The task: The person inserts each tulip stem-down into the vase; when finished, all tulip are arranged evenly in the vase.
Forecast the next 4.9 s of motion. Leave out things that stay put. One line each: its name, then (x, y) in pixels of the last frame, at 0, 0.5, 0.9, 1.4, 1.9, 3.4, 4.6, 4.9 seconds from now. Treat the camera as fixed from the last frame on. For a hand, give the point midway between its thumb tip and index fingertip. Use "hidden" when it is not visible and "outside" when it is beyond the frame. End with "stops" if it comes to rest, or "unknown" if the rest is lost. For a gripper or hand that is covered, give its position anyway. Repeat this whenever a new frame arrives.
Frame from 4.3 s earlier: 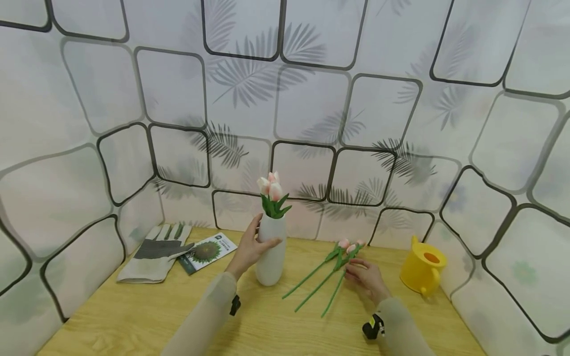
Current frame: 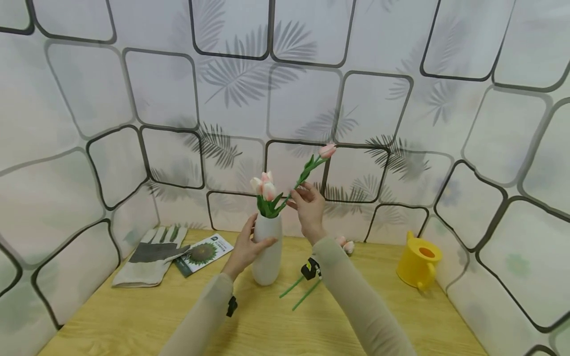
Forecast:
pink tulip with green stem: (297, 186) (285, 195) (282, 197) (279, 197) (278, 200) stops
right hand: (293, 186) (280, 199) (280, 199) (276, 206) (277, 205) (314, 237) (334, 269) (334, 269)

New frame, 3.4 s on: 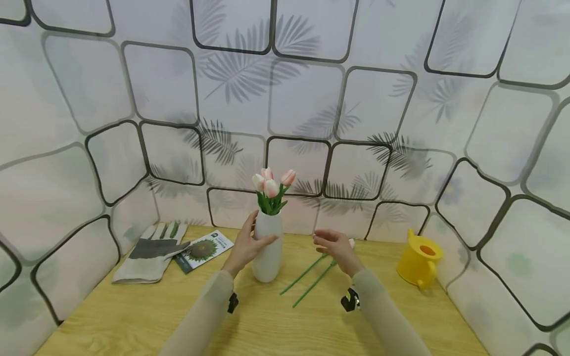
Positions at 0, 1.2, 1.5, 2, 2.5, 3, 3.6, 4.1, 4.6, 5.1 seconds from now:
pink tulip with green stem: (322, 275) (322, 275) (322, 275) (329, 278) (335, 267) (339, 262) (340, 243) (342, 226) (344, 206) (341, 192)
right hand: (315, 235) (334, 267) (334, 267) (334, 267) (338, 258) (343, 249) (342, 233) (346, 214) (346, 196) (344, 182)

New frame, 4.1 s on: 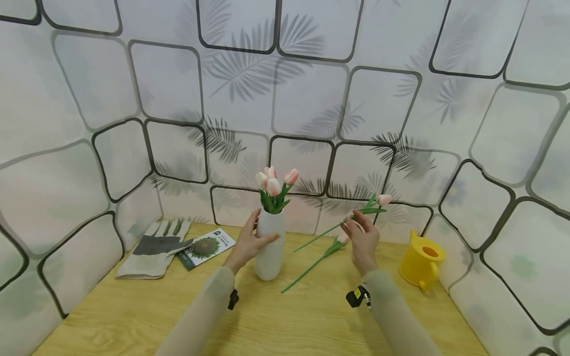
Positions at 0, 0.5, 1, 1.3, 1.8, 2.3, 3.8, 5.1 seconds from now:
pink tulip with green stem: (345, 222) (346, 204) (343, 190) (342, 181) (330, 173) (313, 179) (288, 189) (286, 192)
right hand: (348, 214) (349, 196) (347, 182) (340, 175) (326, 170) (306, 181) (285, 198) (281, 201)

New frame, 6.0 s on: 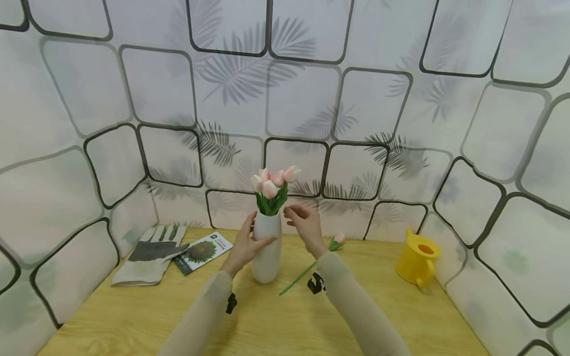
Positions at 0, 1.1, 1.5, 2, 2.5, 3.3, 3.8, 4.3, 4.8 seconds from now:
pale pink tulip with green stem: (312, 266) (312, 266) (312, 266) (312, 266) (308, 270) (308, 267) (317, 271) (322, 268) (327, 251)
right hand: (285, 209) (322, 247) (321, 257) (324, 262) (323, 264) (324, 261) (326, 261) (330, 252) (339, 235)

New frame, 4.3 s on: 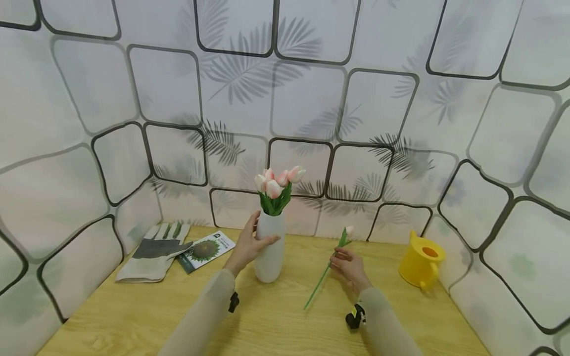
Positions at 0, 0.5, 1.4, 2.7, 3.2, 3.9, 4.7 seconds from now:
pale pink tulip with green stem: (330, 265) (336, 247) (350, 214) (344, 183) (331, 180) (306, 189) (291, 194)
right hand: (333, 252) (342, 236) (357, 209) (343, 180) (325, 181) (300, 190) (286, 196)

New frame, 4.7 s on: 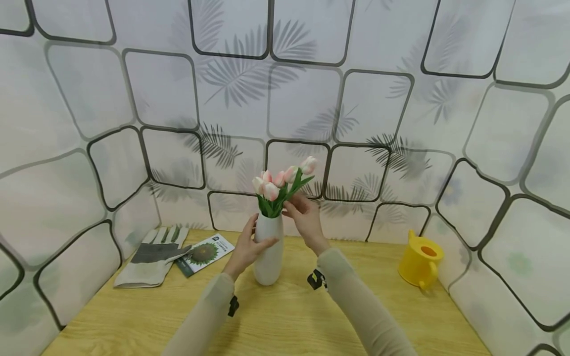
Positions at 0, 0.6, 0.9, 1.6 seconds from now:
right hand: (284, 197) (283, 200) (280, 206) (280, 211)

